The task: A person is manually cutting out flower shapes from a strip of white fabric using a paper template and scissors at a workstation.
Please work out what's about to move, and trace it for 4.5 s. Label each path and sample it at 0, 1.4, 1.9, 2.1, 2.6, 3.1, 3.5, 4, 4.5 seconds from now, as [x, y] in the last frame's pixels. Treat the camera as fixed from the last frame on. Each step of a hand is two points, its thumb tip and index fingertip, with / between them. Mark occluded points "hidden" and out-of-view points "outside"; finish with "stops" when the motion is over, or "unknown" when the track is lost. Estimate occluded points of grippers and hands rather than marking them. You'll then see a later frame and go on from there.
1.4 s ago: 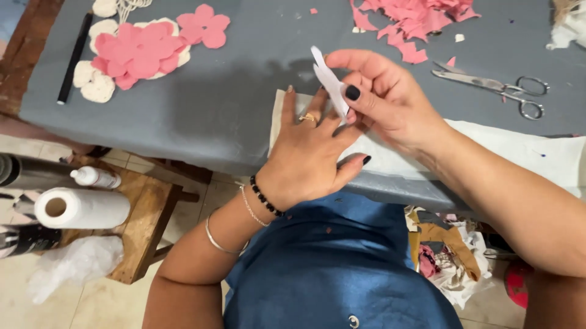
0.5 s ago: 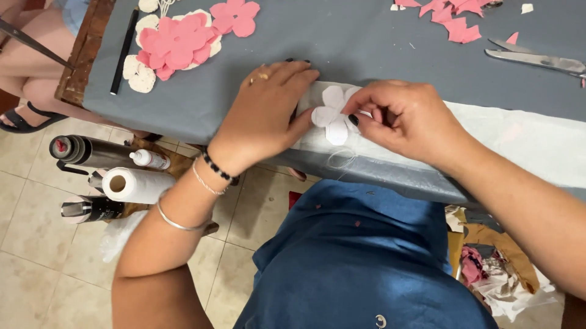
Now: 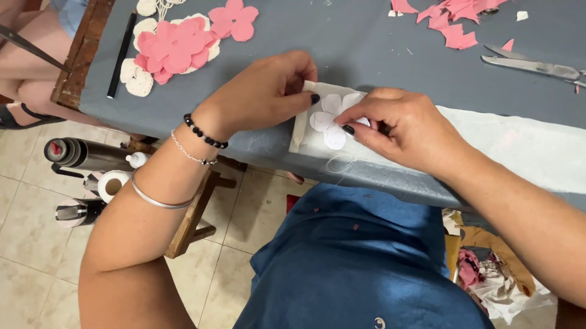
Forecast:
sewing pin with purple head: hidden hidden hidden hidden outside [468, 48] [353, 119] stops
left hand: [306, 97]/[308, 91] [335, 113]/[342, 89] [334, 118]/[338, 78] [331, 119]/[336, 79] [328, 121]/[335, 87] [328, 119]/[332, 85] [326, 119]/[332, 88] [329, 122]/[329, 92] [328, 119]/[334, 92]
right hand: [354, 127]/[339, 123] [361, 108]/[365, 100] [375, 95]/[386, 60] [465, 29]/outside outside [467, 30]/[458, 20] [358, 133]/[351, 129] [358, 129]/[355, 130] [360, 127]/[354, 123]

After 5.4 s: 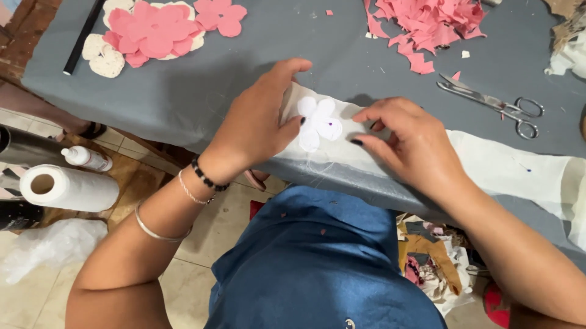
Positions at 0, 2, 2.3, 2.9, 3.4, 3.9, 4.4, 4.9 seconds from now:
metal scissors: [496, 105] hidden hidden [400, 245] [371, 238] [355, 214] [347, 202] [348, 205]
left hand: [295, 120]/[308, 70] [288, 160]/[295, 147] [295, 157]/[296, 151] [315, 205]/[308, 186] [337, 154]/[336, 148] [340, 147]/[340, 152] [334, 139]/[341, 136] [334, 143]/[338, 146]

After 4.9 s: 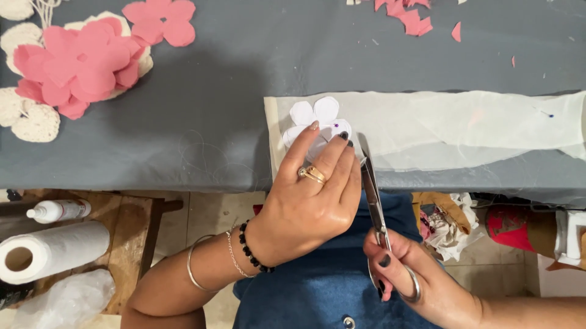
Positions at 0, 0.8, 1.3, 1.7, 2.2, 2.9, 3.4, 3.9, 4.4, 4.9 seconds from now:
white paper flower template: [318, 126] [321, 134] [321, 140] [309, 137] [299, 138] outside outside outside outside outside
square piece of sheer white fabric: hidden hidden [320, 137] [311, 140] [310, 150] outside outside outside outside outside
metal scissors: [378, 222] [376, 185] [375, 173] [418, 164] [582, 183] outside outside outside outside outside
sewing pin with purple head: [331, 126] [336, 133] [336, 140] [323, 139] [314, 137] outside outside outside outside outside
left hand: [351, 164]/[353, 162] [358, 171]/[355, 172] [359, 172]/[350, 182] [353, 183]/[345, 181] [307, 141]/[305, 105] outside outside outside outside outside
right hand: [378, 251]/[381, 268] [378, 210]/[380, 243] [373, 193]/[384, 234] [428, 202]/[420, 225] outside/[531, 206] outside outside outside outside outside

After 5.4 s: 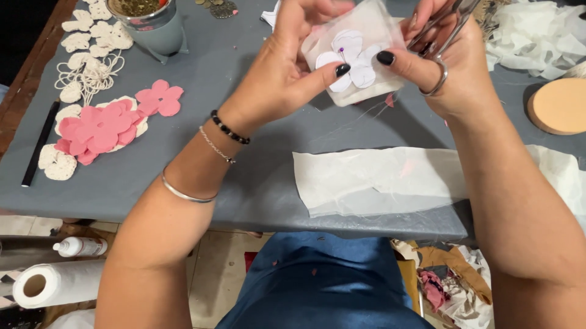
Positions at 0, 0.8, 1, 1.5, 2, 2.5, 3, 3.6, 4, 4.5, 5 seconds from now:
white paper flower template: [350, 60] [349, 81] [347, 69] outside outside outside outside outside outside outside outside
square piece of sheer white fabric: [353, 55] [358, 73] [354, 58] outside outside outside outside outside outside outside outside
metal scissors: [458, 14] [468, 4] outside [346, 72] [344, 62] [338, 66] [339, 62] [348, 56] [351, 54] [352, 51] [351, 68]
sewing pin with purple head: [342, 55] [300, 11] outside outside outside outside outside outside outside [270, 17] [280, 54]
left hand: [339, 67]/[334, 26] [342, 78]/[361, 74] [339, 65]/[356, 54] outside [305, 23]/outside [306, 22]/outside [304, 11]/outside [300, 6]/outside [292, 4]/outside [285, 4]/outside [288, 7]/outside
right hand: [383, 56]/[416, 32] [381, 64]/[412, 35] [395, 44]/[427, 17] [338, 125]/[339, 114] [328, 125]/[340, 116] [322, 134]/[335, 121] [320, 131]/[344, 123] [328, 124]/[350, 119] [331, 124]/[358, 117] [335, 123]/[364, 115] [337, 133]/[345, 119]

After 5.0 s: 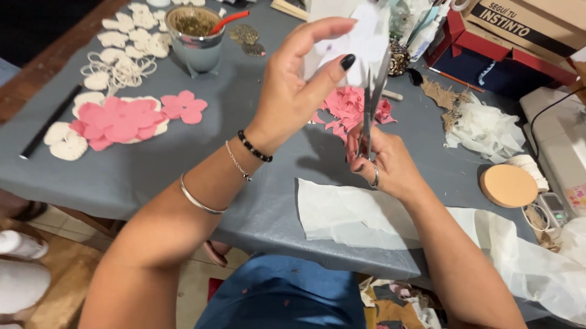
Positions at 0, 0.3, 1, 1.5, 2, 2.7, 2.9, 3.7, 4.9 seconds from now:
white paper flower template: [353, 48] [333, 100] [313, 128] [317, 132] [324, 132] [354, 239] [356, 266] [349, 263] [355, 282]
square piece of sheer white fabric: [348, 38] [338, 83] [320, 110] [324, 115] [331, 118] [357, 218] [357, 248] [348, 244] [355, 261]
metal scissors: [369, 114] [365, 124] [355, 142] [350, 142] [350, 135] [384, 265] [394, 285] outside [376, 303]
sewing pin with purple head: [325, 91] [326, 107] [302, 135] [308, 141] [318, 142] [343, 244] [343, 271] [339, 268] [345, 286]
left hand: [345, 61]/[344, 22] [328, 88]/[303, 30] [327, 109]/[327, 107] [328, 106]/[332, 104] [332, 103]/[328, 116] [356, 213]/[332, 228] [359, 244]/[318, 251] [348, 245]/[345, 240] [357, 262]/[355, 247]
right hand: [353, 161]/[353, 154] [351, 170]/[354, 157] [351, 195]/[346, 171] [347, 194]/[343, 174] [354, 182]/[338, 176] [404, 327]/[371, 302] outside/[372, 320] outside outside

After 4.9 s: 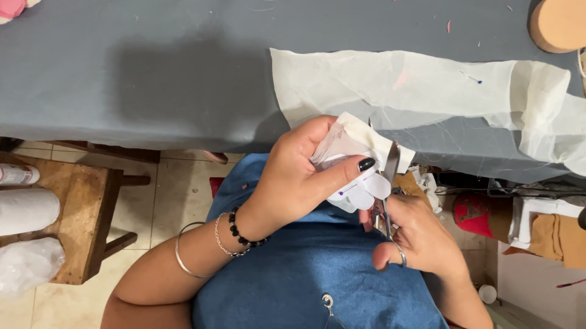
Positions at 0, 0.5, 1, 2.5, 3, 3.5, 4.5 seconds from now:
white paper flower template: [359, 184] [363, 179] [369, 176] [370, 176] [363, 176] [366, 183] [362, 183]
square piece of sheer white fabric: [359, 159] [361, 158] [365, 154] [372, 151] [371, 152] [386, 162] [380, 154]
metal scissors: [384, 196] [379, 184] [380, 184] [388, 187] [394, 194] [398, 201] [395, 197]
left hand: [362, 160]/[359, 142] [362, 155]/[356, 146] [363, 149]/[350, 144] [370, 156]/[362, 156] [371, 157]/[343, 162] [370, 177]/[376, 140] [361, 167]/[396, 113]
right hand: [382, 260]/[367, 223] [369, 249]/[354, 222] [366, 244]/[358, 224] [375, 245]/[375, 225] [378, 247]/[385, 226] [389, 258]/[385, 226] [384, 249]/[395, 227]

